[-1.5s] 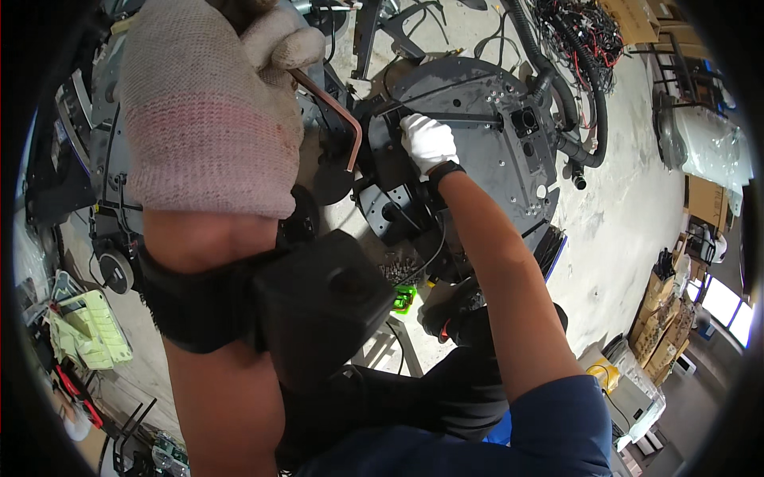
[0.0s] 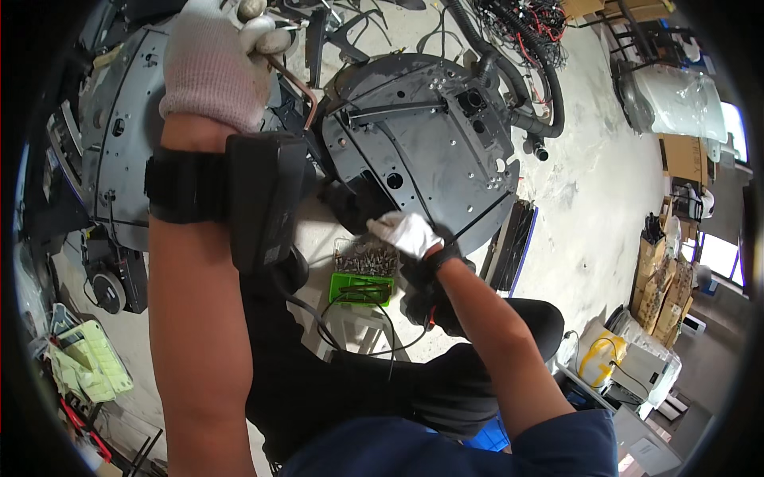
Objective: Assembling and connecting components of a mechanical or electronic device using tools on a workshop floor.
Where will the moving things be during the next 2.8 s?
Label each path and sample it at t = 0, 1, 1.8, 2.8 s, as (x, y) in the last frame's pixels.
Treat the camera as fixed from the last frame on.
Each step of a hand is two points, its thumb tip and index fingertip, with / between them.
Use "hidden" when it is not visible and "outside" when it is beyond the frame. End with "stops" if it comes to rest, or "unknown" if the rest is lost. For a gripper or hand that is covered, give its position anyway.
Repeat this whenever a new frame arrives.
copper-colored hex key: (298, 86) (290, 82) (266, 86) (488, 196)
long black metal bracket: (398, 111) (371, 122) (337, 55) (326, 54)
left hand: outside outside (208, 13)/(235, 7) (388, 46)/(417, 63)
right hand: (372, 223)/(380, 233) (397, 108)/(406, 113) (334, 71)/(343, 73) (507, 231)/(466, 232)

